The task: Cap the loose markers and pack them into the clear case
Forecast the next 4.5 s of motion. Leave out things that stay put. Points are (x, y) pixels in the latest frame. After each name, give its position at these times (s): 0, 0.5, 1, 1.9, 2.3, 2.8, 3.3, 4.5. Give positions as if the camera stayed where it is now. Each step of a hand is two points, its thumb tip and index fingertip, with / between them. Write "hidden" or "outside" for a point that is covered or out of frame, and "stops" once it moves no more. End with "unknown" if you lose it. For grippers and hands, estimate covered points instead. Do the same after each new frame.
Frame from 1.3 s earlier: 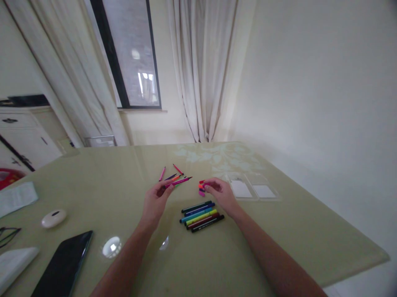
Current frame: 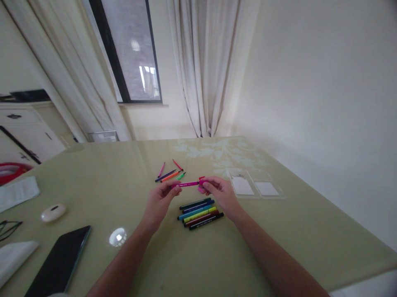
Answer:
magenta marker: (189, 184) (192, 187) (197, 194) (194, 198) stops
bright green marker: (181, 177) (181, 177) (181, 177) (174, 181) (184, 183) (188, 184) (193, 187) (189, 203)
magenta marker cap: (202, 182) (204, 185) (208, 188) (207, 194) (207, 194) (207, 194) (207, 194) hidden
green marker cap: hidden hidden hidden (218, 189) (211, 180) (209, 182) (208, 185) hidden
left hand: (181, 187)/(180, 183) (184, 190)/(183, 186) (172, 186)/(176, 185) (166, 186)/(167, 186) (177, 186)/(175, 182) (179, 187)/(177, 183) (184, 191)/(181, 187) (178, 189)/(182, 188)
right hand: (203, 182)/(200, 181) (203, 184)/(199, 184) (209, 186)/(207, 187) (218, 189)/(219, 191) (210, 183)/(208, 179) (208, 185)/(206, 180) (207, 188)/(205, 183) (200, 193)/(198, 191)

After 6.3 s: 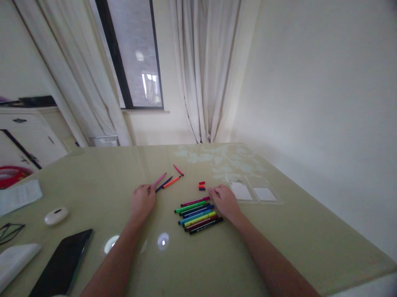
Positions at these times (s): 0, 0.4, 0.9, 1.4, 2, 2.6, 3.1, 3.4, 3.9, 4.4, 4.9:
pink marker: (159, 180) (156, 182) (163, 175) (186, 185) (193, 191) (195, 192) (192, 198) stops
dark purple marker: (164, 184) (164, 184) (164, 184) (164, 184) (164, 184) (164, 184) (165, 182) (158, 175) (173, 178) (176, 180) (179, 181)
dark purple marker cap: (202, 189) (202, 189) (202, 189) (202, 189) (202, 189) (202, 189) (202, 189) (202, 189) (206, 190) (208, 190) (213, 188)
left hand: (152, 185)/(154, 188) (150, 186)/(150, 186) (157, 181)/(154, 178) (179, 190)/(177, 186) (185, 195)/(183, 191) (187, 196)/(187, 195) (156, 189)/(155, 189) (151, 183)/(150, 184) (166, 182)/(164, 181) (169, 184)/(166, 182) (171, 185)/(168, 183)
right hand: (209, 187)/(213, 200) (211, 189)/(212, 197) (212, 191)/(211, 191) (208, 187)/(206, 184) (207, 189)/(204, 186) (208, 187)/(205, 186) (205, 193)/(203, 194) (206, 192)/(203, 190) (206, 190)/(206, 193) (207, 190)/(207, 194) (210, 189)/(209, 191)

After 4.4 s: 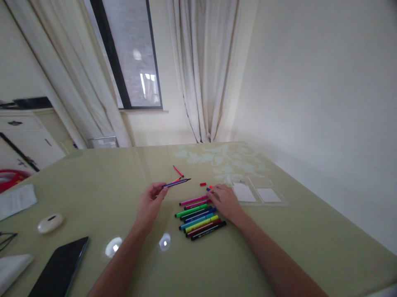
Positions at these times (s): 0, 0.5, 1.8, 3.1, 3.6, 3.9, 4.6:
dark purple marker: (176, 183) (179, 183) (194, 193) (196, 211) stops
orange marker: (173, 184) (173, 184) (173, 184) (173, 184) (175, 184) (187, 186) (193, 192)
left hand: (169, 187)/(166, 184) (171, 187)/(168, 185) (183, 197)/(182, 194) (165, 194)/(168, 190) (167, 190)/(168, 187) (178, 192)/(178, 188) (184, 197)/(184, 194)
right hand: (208, 192)/(208, 195) (212, 191)/(211, 193) (208, 193)/(205, 189) (212, 189)/(208, 191) (215, 190)/(213, 190) (213, 186)/(212, 184) (210, 189)/(208, 187)

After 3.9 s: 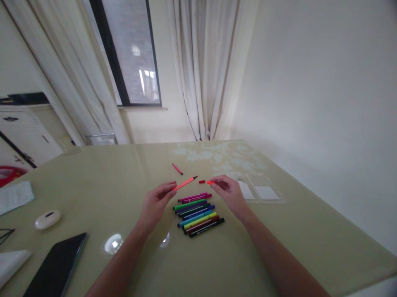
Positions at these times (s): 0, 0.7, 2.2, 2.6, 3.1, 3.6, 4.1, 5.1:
orange marker: (185, 183) (191, 189) (193, 198) stops
red marker: (177, 168) (177, 168) (177, 168) (176, 167) (166, 190) (181, 187) (184, 190) (185, 190)
left hand: (176, 190)/(176, 185) (182, 194)/(183, 191) (176, 184)/(175, 179) (187, 174)/(185, 173) (161, 194)/(165, 193) (170, 191)/(170, 190) (175, 194)/(175, 193) (175, 195)/(176, 193)
right hand: (211, 184)/(210, 182) (209, 187)/(206, 185) (202, 184)/(198, 184) (198, 186)/(198, 188) (206, 186)/(203, 187) (202, 189)/(202, 186) (202, 190)/(203, 186) (204, 187)/(205, 184)

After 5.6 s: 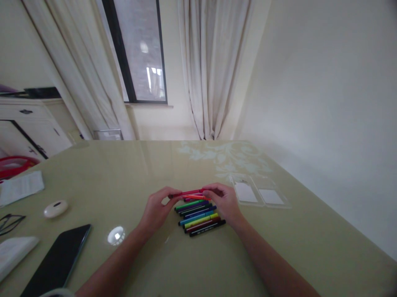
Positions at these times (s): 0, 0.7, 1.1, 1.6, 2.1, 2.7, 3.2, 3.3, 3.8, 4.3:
orange marker: (195, 197) hidden hidden hidden (168, 180) (163, 186) stops
red marker: (191, 192) (201, 192) (205, 192) (169, 177) (164, 175) (160, 178) stops
brown marker: (203, 224) hidden hidden hidden hidden (189, 191) (201, 202) (202, 201) (204, 203) (197, 198)
black marker: (208, 228) (217, 223) (201, 214) (184, 204) (171, 196) (169, 199) stops
bunch of yellow and blue markers: (200, 218) (205, 215) (203, 201) (162, 186) (165, 192) (158, 198) stops
clear plastic case: (259, 193) (259, 193) (261, 194) (243, 191) (219, 197) (218, 201) stops
left hand: (182, 195)/(182, 194) (208, 221)/(201, 192) (206, 205)/(199, 191) (163, 186)/(159, 181) (173, 196)/(167, 183) (187, 194)/(189, 197) (200, 211)/(205, 198) (201, 213)/(206, 201) (204, 223)/(207, 206) (197, 213)/(201, 202)
right hand: (203, 192)/(203, 190) (203, 192)/(203, 193) (236, 174)/(236, 172) (233, 180)/(234, 178) (217, 192)/(213, 186) (204, 190)/(201, 190) (213, 181)/(214, 177) (212, 182)/(213, 178) (204, 189)/(205, 180) (198, 193)/(193, 191)

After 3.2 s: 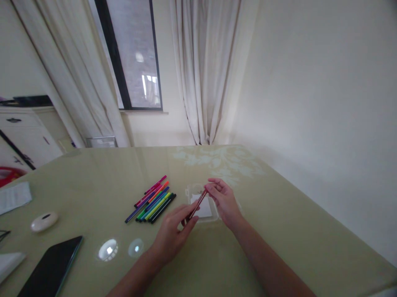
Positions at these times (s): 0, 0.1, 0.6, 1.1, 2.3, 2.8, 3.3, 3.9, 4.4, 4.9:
brown marker: (196, 206) (197, 205) (199, 207) (192, 203) (189, 205) stops
black marker: (163, 208) (163, 208) (163, 208) (163, 208) (163, 208) (163, 208) (172, 203) (187, 204) (200, 204) (195, 205)
left hand: (196, 216)/(200, 202) (197, 218)/(201, 205) (200, 228)/(203, 211) (194, 219)/(197, 207) (192, 222)/(197, 213) (191, 221)/(196, 212) (168, 206)/(166, 208) (188, 209)/(189, 203) (194, 221)/(201, 214) (192, 223)/(198, 211)
right hand: (207, 185)/(209, 181) (206, 186)/(208, 182) (199, 194)/(200, 185) (194, 198)/(189, 196) (195, 205)/(187, 202) (196, 205)/(187, 203) (203, 199)/(195, 199) (198, 191)/(199, 186) (201, 186)/(203, 183) (195, 194)/(193, 188)

